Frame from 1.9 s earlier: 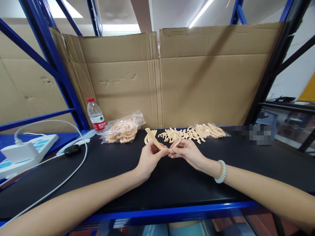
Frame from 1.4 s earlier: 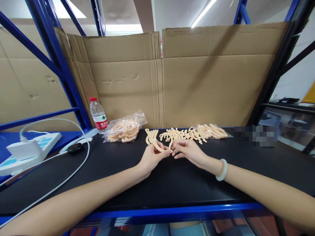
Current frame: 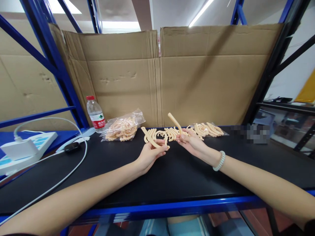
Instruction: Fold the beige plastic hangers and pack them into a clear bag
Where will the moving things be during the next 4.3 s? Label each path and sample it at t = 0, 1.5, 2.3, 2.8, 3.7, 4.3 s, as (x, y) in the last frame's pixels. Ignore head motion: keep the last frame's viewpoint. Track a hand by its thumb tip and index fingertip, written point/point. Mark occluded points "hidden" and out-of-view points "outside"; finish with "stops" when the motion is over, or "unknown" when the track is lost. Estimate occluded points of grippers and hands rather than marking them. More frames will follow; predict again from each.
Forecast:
beige plastic hanger arm: (152, 142) (150, 141) (158, 147) (157, 154) stops
beige plastic hanger hook: (163, 135) (164, 137) (168, 135) (171, 144) stops
beige plastic hanger arm: (177, 124) (175, 134) (182, 145) (185, 153) stops
left hand: (169, 147)/(165, 143) (169, 148)/(165, 146) (153, 142)/(150, 139) (152, 150)/(149, 148) (147, 140)/(148, 138) (147, 141)/(150, 137)
right hand: (179, 135)/(181, 132) (168, 148)/(171, 147) (190, 143)/(191, 141) (195, 153)/(194, 150) (195, 128)/(200, 131) (188, 130)/(190, 134)

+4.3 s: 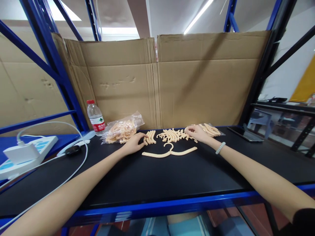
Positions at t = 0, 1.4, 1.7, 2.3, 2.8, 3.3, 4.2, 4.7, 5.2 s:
beige plastic hanger arm: hidden (146, 139) (146, 140) (152, 127) (158, 143) (161, 146) (160, 146) (157, 144) (148, 138)
beige plastic hanger hook: hidden (168, 126) (178, 134) (184, 126) (176, 142) (176, 144) (177, 144) (172, 144) (158, 134)
left hand: (146, 143)/(149, 139) (145, 138)/(148, 139) (149, 143)/(148, 141) (155, 138)/(154, 133) (168, 149)/(163, 144) (170, 153)/(166, 148) (171, 153)/(166, 149) (171, 154)/(165, 148) (165, 146)/(161, 143)
right hand: (186, 131)/(187, 135) (171, 123)/(170, 125) (178, 132)/(177, 132) (179, 136)/(180, 133) (174, 147)/(174, 148) (173, 150)/(174, 149) (170, 150)/(174, 151) (170, 147)/(172, 151) (175, 141)/(174, 139)

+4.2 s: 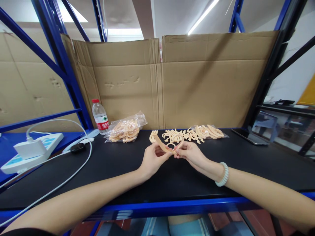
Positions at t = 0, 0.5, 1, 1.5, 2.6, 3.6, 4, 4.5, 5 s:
beige plastic hanger arm: (163, 146) (160, 144) (151, 138) (149, 137) (154, 142) (150, 142) (150, 137) (161, 156) (161, 158)
beige plastic hanger hook: (180, 144) (175, 144) (161, 133) (160, 133) (164, 140) (162, 140) (161, 132) (173, 144) (172, 146)
beige plastic hanger arm: hidden hidden (176, 137) (180, 129) (179, 135) (175, 136) (185, 141) (187, 157) (186, 158)
left hand: (174, 153)/(169, 149) (173, 155)/(168, 148) (168, 146)/(164, 143) (166, 145)/(162, 142) (171, 152)/(168, 150) (169, 150)/(165, 148) (166, 143)/(159, 143) (155, 157)/(156, 155) (156, 159)/(156, 158)
right hand: (173, 151)/(177, 151) (173, 147)/(174, 151) (177, 141)/(176, 139) (183, 124)/(183, 125) (172, 149)/(171, 145) (167, 153)/(171, 151) (184, 143)/(184, 138) (193, 157)/(192, 154) (192, 158)/(192, 154)

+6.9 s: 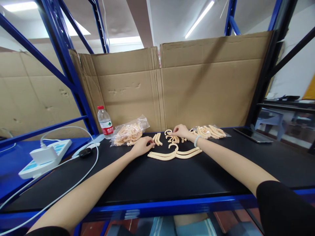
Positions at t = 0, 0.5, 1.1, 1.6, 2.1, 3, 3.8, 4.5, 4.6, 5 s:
beige plastic hanger arm: (153, 141) (151, 139) (159, 146) (164, 149) (168, 156) (158, 151) (150, 146) (153, 147) stops
beige plastic hanger hook: (169, 132) (187, 127) (186, 143) (183, 147) (183, 147) (174, 143) (165, 135) (168, 136) (168, 137) (169, 140)
beige plastic hanger arm: hidden hidden hidden hidden hidden hidden (184, 129) (185, 131) (183, 133) (179, 135)
left hand: (154, 144)/(153, 145) (144, 145)/(148, 141) (175, 152)/(170, 149) (176, 155)/(173, 153) (177, 159)/(177, 159) (177, 155)/(171, 154) (170, 147)/(168, 146) (173, 149)/(171, 148) (173, 150)/(171, 148) (174, 154)/(173, 152)
right hand: (171, 135)/(174, 134) (187, 137)/(189, 135) (180, 150)/(181, 147) (182, 154)/(180, 152) (181, 157)/(180, 154) (180, 147)/(176, 141) (184, 126)/(183, 126) (178, 143)/(178, 141) (177, 146)/(177, 143) (176, 150)/(174, 146)

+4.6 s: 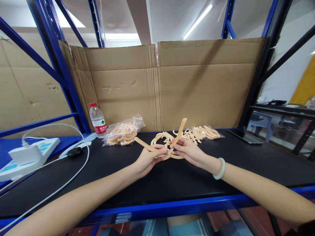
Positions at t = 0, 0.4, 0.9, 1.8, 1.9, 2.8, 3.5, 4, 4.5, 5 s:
beige plastic hanger arm: (148, 147) (149, 148) (147, 148) (152, 143) (153, 146) (157, 161) (155, 162) stops
beige plastic hanger hook: (163, 137) (164, 141) (164, 139) (169, 132) (168, 136) (169, 147) stops
beige plastic hanger arm: (179, 133) (174, 136) (174, 134) (181, 145) (181, 148) (184, 159) stops
beige plastic hanger arm: hidden hidden hidden hidden hidden (153, 140) (153, 140) (151, 140) (150, 139) (152, 129)
beige plastic hanger hook: hidden hidden hidden hidden hidden hidden hidden (163, 136) (170, 127) (176, 131)
left hand: (168, 150)/(166, 148) (169, 155)/(168, 153) (169, 152)/(167, 150) (154, 145)/(153, 142) (153, 149)/(153, 144) (153, 164)/(151, 159) (151, 138)/(152, 138) (152, 140)/(151, 137) (151, 142)/(151, 140) (155, 135)/(154, 135)
right hand: (172, 146)/(172, 143) (171, 151)/(169, 147) (169, 153)/(170, 149) (187, 147)/(185, 145) (189, 150)/(187, 150) (193, 160)/(192, 156) (173, 138)/(172, 139) (165, 142)/(163, 142) (166, 124)/(170, 125) (179, 134)/(178, 131)

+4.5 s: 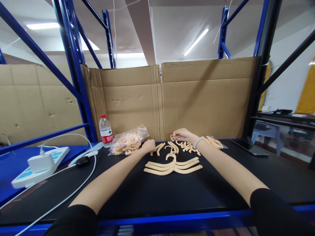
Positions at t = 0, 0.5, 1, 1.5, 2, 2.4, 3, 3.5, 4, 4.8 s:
beige plastic hanger arm: (154, 149) (157, 139) (157, 149) (160, 157) (162, 161) (162, 160) (158, 152) (155, 152) stops
beige plastic hanger hook: (174, 136) (180, 141) (189, 139) (179, 153) (179, 154) (178, 155) (176, 149) (168, 147) (165, 146) (165, 146)
beige plastic hanger arm: hidden hidden hidden hidden hidden hidden hidden (176, 147) (174, 145) (180, 138)
left hand: (155, 152)/(155, 149) (159, 145)/(158, 144) (167, 155)/(161, 152) (170, 162)/(164, 159) (171, 164)/(171, 163) (171, 165)/(170, 164) (170, 159)/(164, 156) (170, 160)/(163, 158) (168, 158)/(161, 156) (169, 159)/(162, 155)
right hand: (170, 134)/(173, 135) (182, 144)/(181, 141) (183, 149)/(183, 145) (176, 158)/(176, 159) (177, 160)/(177, 161) (175, 160)/(177, 161) (174, 156)/(173, 156) (179, 141)/(178, 142) (175, 151)/(174, 151) (178, 152)/(181, 149)

